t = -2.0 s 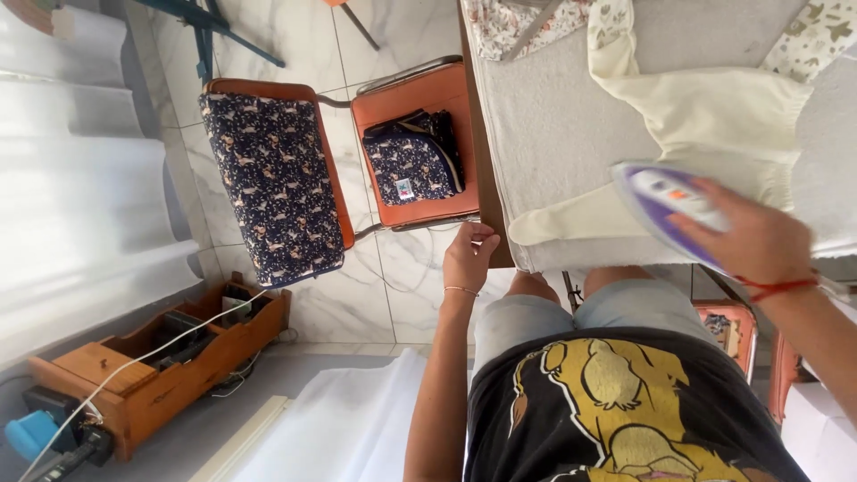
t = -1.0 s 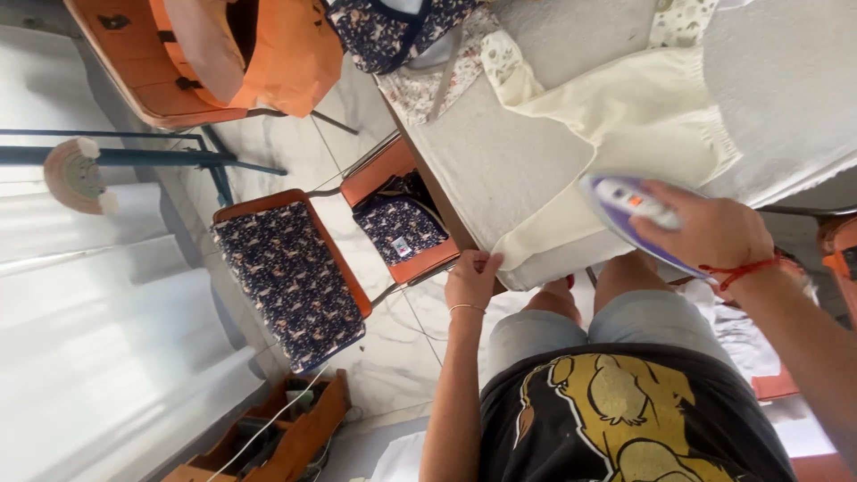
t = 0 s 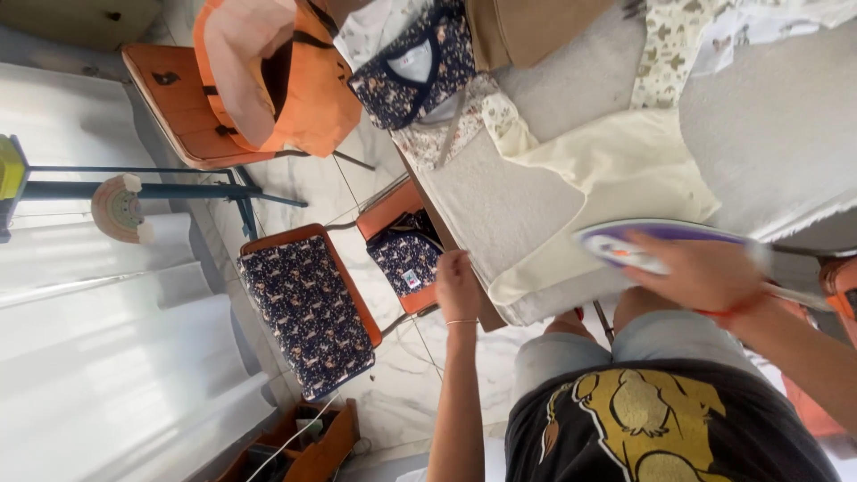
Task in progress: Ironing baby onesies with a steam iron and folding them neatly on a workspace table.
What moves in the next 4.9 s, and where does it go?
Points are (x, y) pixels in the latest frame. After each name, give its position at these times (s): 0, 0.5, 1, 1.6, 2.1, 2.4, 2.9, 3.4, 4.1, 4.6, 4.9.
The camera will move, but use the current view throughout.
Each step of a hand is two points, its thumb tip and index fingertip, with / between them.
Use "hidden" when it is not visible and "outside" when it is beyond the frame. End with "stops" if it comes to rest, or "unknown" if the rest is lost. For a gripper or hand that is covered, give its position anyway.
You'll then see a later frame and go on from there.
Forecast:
purple and white steam iron: (659, 248) (812, 140) (847, 132) (847, 132) (805, 148) (659, 216) (576, 239) (584, 238) (812, 154) (802, 142) (802, 142)
cream footed baby pants: (629, 174) (630, 188) (611, 155) (604, 186) (553, 215) (544, 217) (529, 203) (539, 197) (563, 249) (555, 260) (544, 210)
left hand: (464, 259)/(469, 255) (636, 147)/(614, 118) (695, 151)/(639, 176) (568, 207)/(548, 180) (512, 246)/(505, 246) (497, 237)/(500, 241) (489, 238)/(494, 241) (495, 234)/(495, 237) (526, 255)/(513, 251) (506, 236)/(497, 220) (504, 189)/(492, 179)
right hand: (630, 270)/(627, 232) (800, 130)/(835, 96) (664, 220)/(661, 199) (763, 168)/(725, 161) (798, 143)/(830, 93) (651, 238)/(637, 203) (578, 268)/(558, 243) (583, 261)/(565, 229) (791, 138)/(800, 111) (673, 277)/(677, 266) (793, 151)/(825, 98)

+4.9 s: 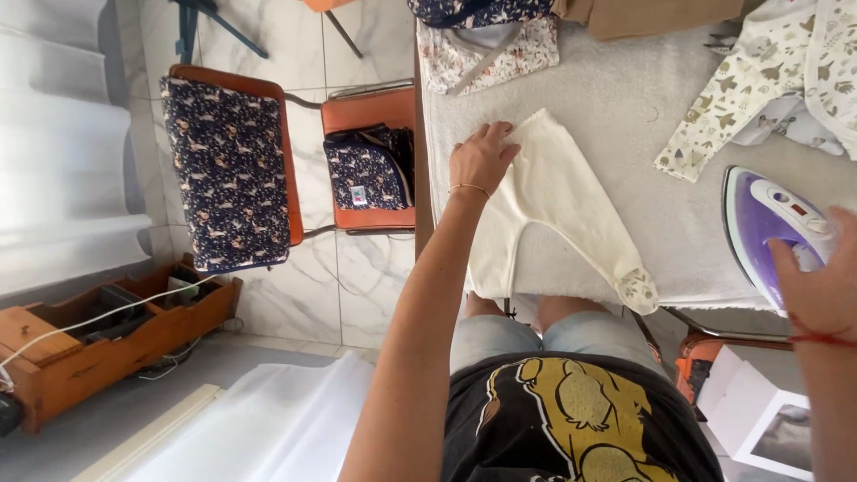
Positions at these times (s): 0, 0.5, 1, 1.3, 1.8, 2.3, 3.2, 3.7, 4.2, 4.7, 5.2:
purple and white steam iron: (781, 234) (607, 233) (595, 214) (583, 206) (559, 190) (537, 184) (525, 219) (507, 198) (617, 203) (720, 248) (711, 259)
cream footed baby pants: (542, 187) (534, 182) (511, 180) (501, 196) (489, 203) (505, 226) (508, 205) (513, 236) (527, 192) (545, 204) outside
left hand: (515, 146)/(508, 130) (510, 133)/(494, 140) (480, 195)/(458, 215) (452, 221)/(453, 232) (450, 238)/(454, 238) (448, 241)/(449, 242) (486, 302)/(478, 310) (486, 304)/(479, 307) (484, 236)/(475, 234) (570, 170)/(550, 167) unknown
right hand: (775, 241)/(831, 209) (596, 237)/(602, 202) (578, 214)/(589, 182) (564, 200)/(569, 168) (525, 216)/(504, 193) (504, 217)/(491, 192) (474, 257)/(460, 233) (465, 230)/(451, 201) (590, 205)/(606, 173) (732, 253)/(785, 202) outside

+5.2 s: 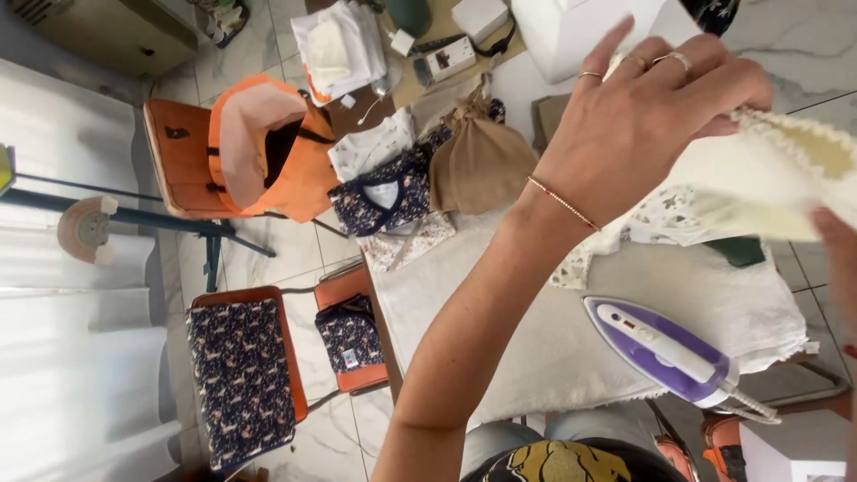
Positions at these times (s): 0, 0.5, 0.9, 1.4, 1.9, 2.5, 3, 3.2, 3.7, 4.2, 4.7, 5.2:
purple and white steam iron: (660, 348) (660, 348) (660, 348) (660, 348) (660, 348) (660, 348) (563, 328) (531, 322) (539, 317) (624, 367) (664, 328) (675, 325)
cream footed baby pants: (763, 174) (633, 191) stops
small cream baby hat: (328, 48) (328, 48) (328, 48) (321, 54) (385, 138) (506, 354) (506, 354) (506, 354) (506, 354) (520, 351) (587, 310) (639, 153)
left hand: (715, 116)/(733, 113) (519, 222)/(541, 224) (329, 186)/(332, 180) (354, 97)/(339, 74) (356, 133)/(346, 138) (470, 385)/(471, 361) (449, 378)/(450, 376) (422, 382)/(425, 380) (418, 383)/(421, 381) (476, 358)/(473, 348) (586, 302)/(585, 285) (608, 301)/(585, 268)
right hand: (802, 218)/(804, 203) (604, 284)/(596, 270) (446, 284)/(434, 263) (434, 271)/(429, 248) (440, 272)/(437, 255) (624, 339)/(626, 327) (524, 350)/(522, 317) (493, 347)/(486, 319) (501, 339)/(499, 308) (596, 374)/(601, 336) (672, 323)/(697, 295) outside

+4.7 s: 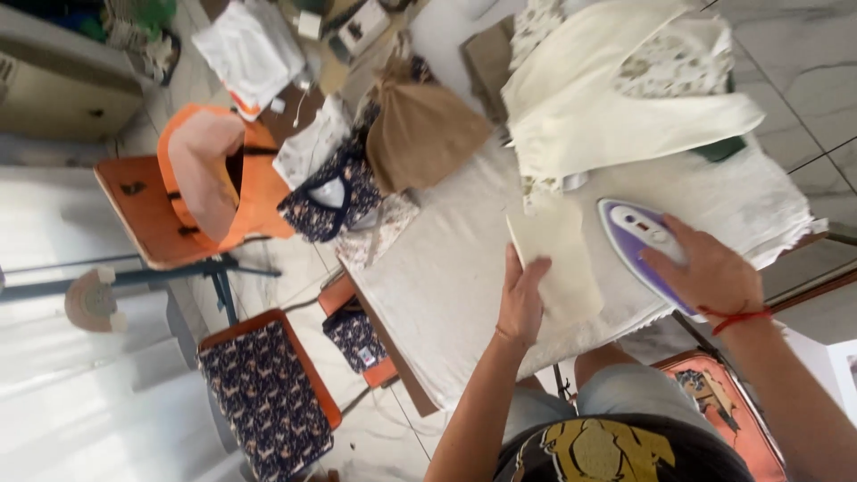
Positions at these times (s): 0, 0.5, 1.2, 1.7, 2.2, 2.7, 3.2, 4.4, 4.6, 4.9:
small cream baby hat: (560, 261) (587, 92) stops
white printed baby onesie: hidden hidden (672, 464) outside (643, 459) (508, 389) (467, 361) (518, 399) (527, 408) (479, 303)
left hand: (542, 260)/(540, 241) (573, 249)/(544, 220) (587, 460)/(594, 443) outside/(600, 480) outside (480, 465)/(481, 411) (399, 419)/(397, 404) outside/(404, 480) outside (391, 308)/(389, 301)
right hand: (646, 254)/(670, 215) (830, 412)/(847, 403) (619, 473)/(625, 455) outside outside (537, 434)/(514, 380) (488, 401)/(456, 327) (588, 398)/(598, 373) (605, 382)/(602, 348) (486, 240)/(501, 206)

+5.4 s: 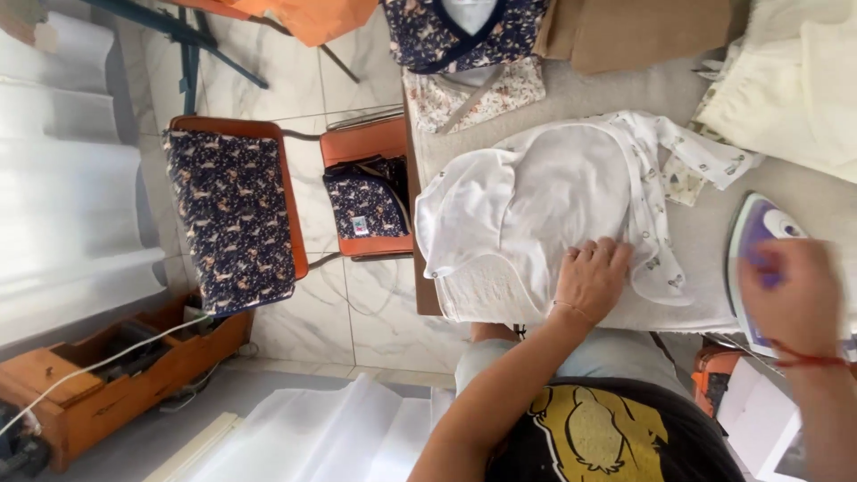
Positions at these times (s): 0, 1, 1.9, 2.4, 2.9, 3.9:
purple and white steam iron: (774, 261) (778, 271) (781, 264) (659, 242) (586, 261) (567, 211)
left hand: (617, 261)/(623, 250) (593, 278)/(596, 275) (632, 268)/(628, 264) (526, 290)/(518, 301) (531, 325)/(530, 342) (487, 311)/(490, 319)
right hand: (748, 262)/(760, 253) (800, 273)/(840, 266) (805, 255)/(830, 241) (659, 244)/(665, 194) (568, 289)/(551, 253) (539, 211)/(572, 174)

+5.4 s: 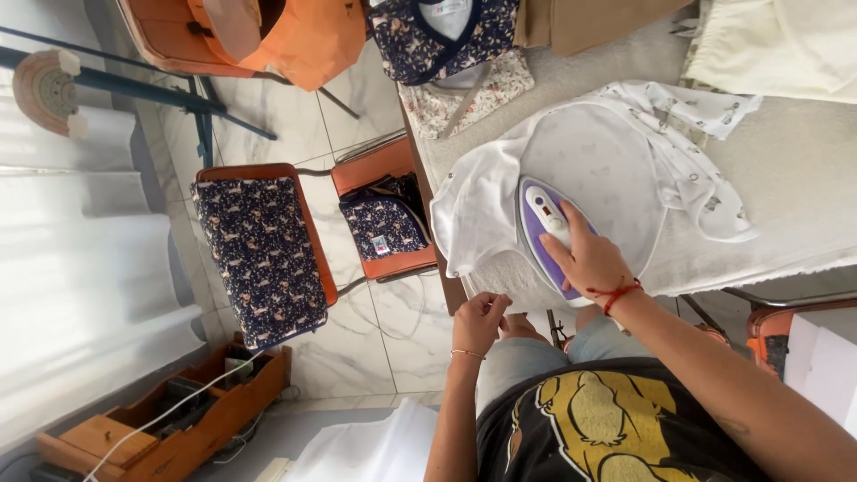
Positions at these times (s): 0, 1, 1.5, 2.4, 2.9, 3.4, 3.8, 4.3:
purple and white steam iron: (556, 238) (592, 168) (560, 200) (546, 210) (545, 209) (530, 185) (531, 180) (558, 225)
white printed baby onesie: (589, 181) (573, 164) (568, 169) (564, 172) (562, 174) (563, 175) (562, 171) (578, 157)
left hand: (503, 299)/(509, 306) (506, 142)/(491, 139) (503, 129)/(485, 135) (478, 131)/(477, 149) (474, 133)/(473, 153) (474, 136)/(475, 152) (476, 136)/(475, 152) (586, 93)/(570, 68)
right hand: (539, 240)/(558, 205) (578, 160)/(607, 140) (546, 210)/(565, 178) (532, 216)/(548, 183) (529, 212)/(544, 182) (514, 180)/(533, 153) (509, 178)/(529, 149) (546, 239)/(559, 198)

